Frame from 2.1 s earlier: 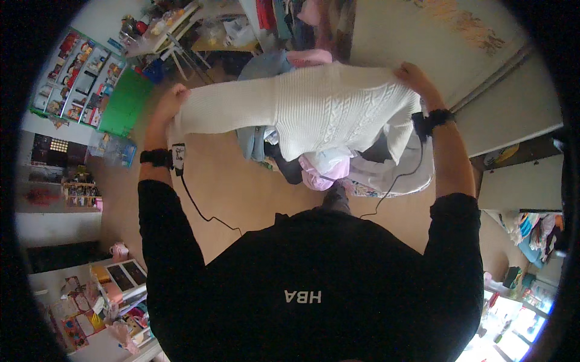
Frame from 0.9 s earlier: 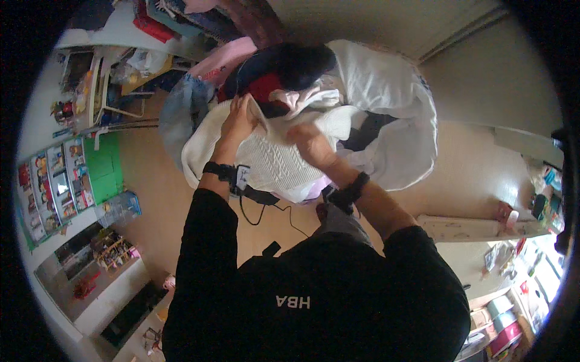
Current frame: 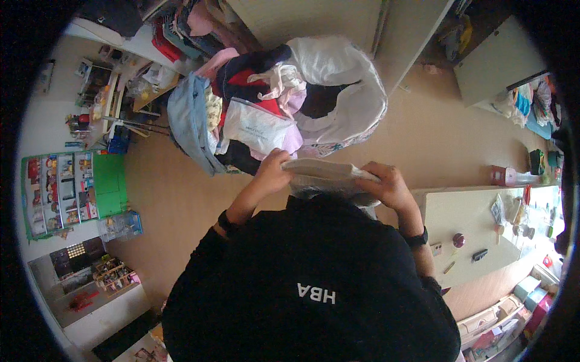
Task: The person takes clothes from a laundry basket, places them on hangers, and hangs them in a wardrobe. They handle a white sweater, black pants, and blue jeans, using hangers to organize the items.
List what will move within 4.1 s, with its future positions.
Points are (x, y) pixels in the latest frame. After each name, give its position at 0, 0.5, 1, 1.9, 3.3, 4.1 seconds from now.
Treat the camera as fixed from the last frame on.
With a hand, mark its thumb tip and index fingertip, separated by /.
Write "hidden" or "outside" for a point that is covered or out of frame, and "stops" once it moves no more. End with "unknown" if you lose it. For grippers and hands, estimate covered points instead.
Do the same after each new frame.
white cable-knit sweater: (328, 176) (456, 145) (500, 113) (506, 76) (510, 86) (520, 57)
left hand: (292, 171)/(289, 162) (430, 96)/(432, 94) (487, 79)/(487, 74) (502, 60)/(502, 59) (507, 74)/(502, 68) (518, 38)/(514, 32)
right hand: (361, 184)/(360, 176) (484, 176)/(485, 170) (513, 136)/(513, 136) (515, 93)/(512, 94) (526, 66)/(525, 66) (545, 90)/(544, 88)

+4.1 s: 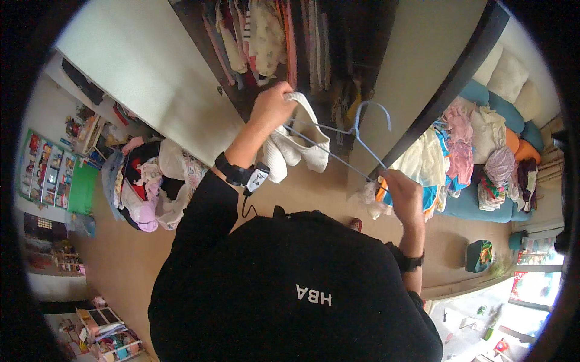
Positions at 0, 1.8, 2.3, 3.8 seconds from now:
white cable-knit sweater: (295, 138) (265, 139) (283, 132) (264, 95)
pale blue hanger: (349, 140) (273, 71) (244, 106) (252, 1)
left hand: (296, 101)/(291, 93) (244, 75)/(238, 70) (235, 112)/(226, 110) (217, 30)/(198, 33)
right hand: (387, 178)/(387, 175) (310, 114)/(313, 111) (337, 97)/(334, 93) (324, 31)/(333, 25)

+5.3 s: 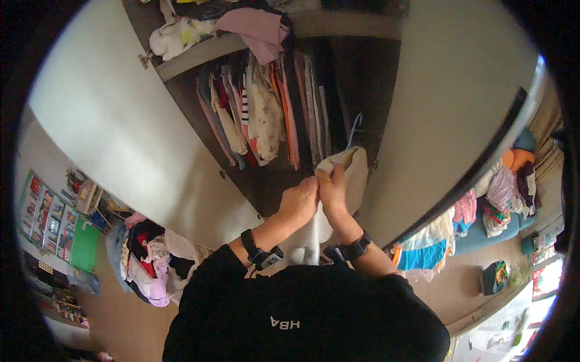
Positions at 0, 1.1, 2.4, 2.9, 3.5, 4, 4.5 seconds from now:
white cable-knit sweater: (337, 190) (332, 90) (323, 102) (324, 128) stops
black pants: (180, 266) (180, 266) (180, 266) (180, 266) (180, 266) (180, 266) (193, 271)
left hand: (318, 191)/(314, 184) (258, 220)/(260, 221) (261, 230)/(263, 233) (239, 260)/(241, 262) (193, 327)/(197, 327) (195, 338)/(199, 338) (192, 318)/(195, 318)
right hand: (320, 168)/(326, 164) (355, 58)/(357, 55) (336, 71)/(336, 65) (349, 109)/(349, 104) (268, 261)/(269, 259) (199, 278)/(196, 271) (209, 298)/(218, 301)

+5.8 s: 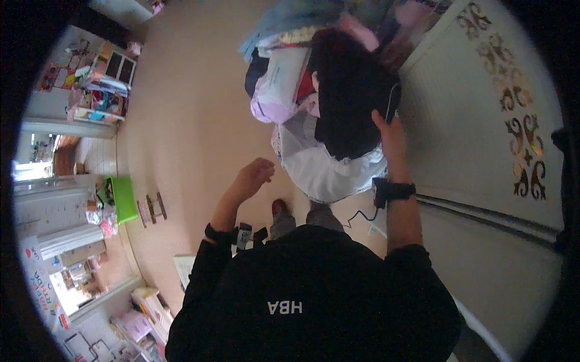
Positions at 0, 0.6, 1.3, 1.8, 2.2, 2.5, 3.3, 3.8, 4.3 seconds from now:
black pants: (353, 95) (378, 33) (401, 74) (389, 138) (374, 60) (315, 62) (302, 56) (345, 109) (383, 100)
left hand: (271, 171)/(272, 166) (287, 92)/(289, 58) unknown
right hand: (374, 114)/(378, 114) (483, 82)/(453, 58) (525, 183)/(517, 129) (517, 96)/(525, 95) (533, 222)/(537, 196) (229, 262)/(443, 244) (433, 198)/(512, 183) (555, 224)/(554, 232) (519, 247)/(544, 221)

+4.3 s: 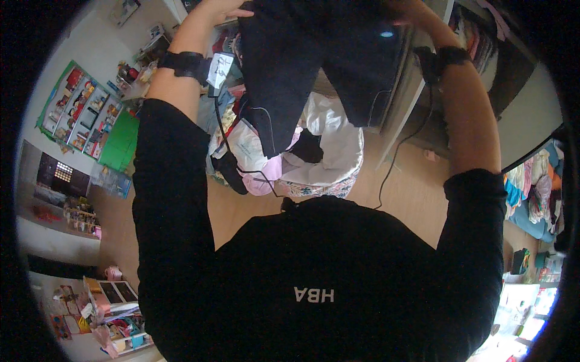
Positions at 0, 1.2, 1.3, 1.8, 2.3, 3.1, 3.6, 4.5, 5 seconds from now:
black pants: (317, 50) (322, 42) (318, 39) (317, 28) (387, 100) (473, 174) (486, 165) (480, 151) (479, 178)
left hand: outside outside outside outside (376, 39)/(371, 32) (461, 151)/(460, 150) (486, 145)/(491, 144) (476, 130)/(475, 125) (475, 145)/(466, 140)
right hand: (395, 15)/(383, 1) (393, 1)/outside (393, 5)/outside outside (442, 85)/(452, 63) (466, 175)/(465, 172) (483, 192)/(484, 197) (521, 171)/(518, 170) (510, 138)/(508, 139)

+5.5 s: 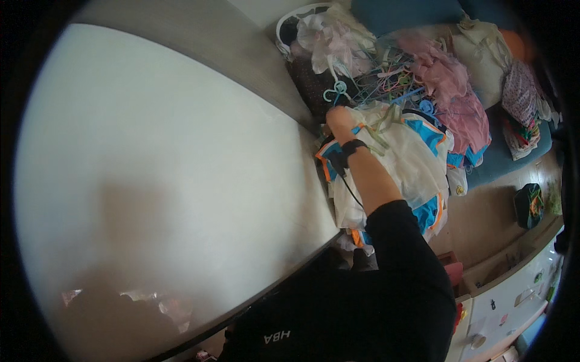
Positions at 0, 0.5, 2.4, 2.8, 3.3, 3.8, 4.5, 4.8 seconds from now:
black pants: (292, 257) (277, 260) (208, 311) (210, 324) (201, 317) (199, 316) (211, 310) (203, 307)
bright blue hanger: hidden hidden (179, 290) (182, 302) (168, 298) (164, 296) (169, 294) (156, 289)
left hand: (248, 273)/(242, 270) (243, 256)/(239, 253) (166, 280)/(163, 277) (173, 294)/(174, 284) (165, 307)/(161, 287) (153, 291)/(151, 285) (167, 283)/(169, 265) (156, 281)/(166, 267)
right hand: (332, 115)/(334, 117) (436, 156)/(424, 153) (243, 319)/(244, 311) (192, 316)/(187, 313) (169, 304)/(175, 298) (161, 300)/(171, 295) (166, 299)/(180, 297) (159, 295)/(175, 293)

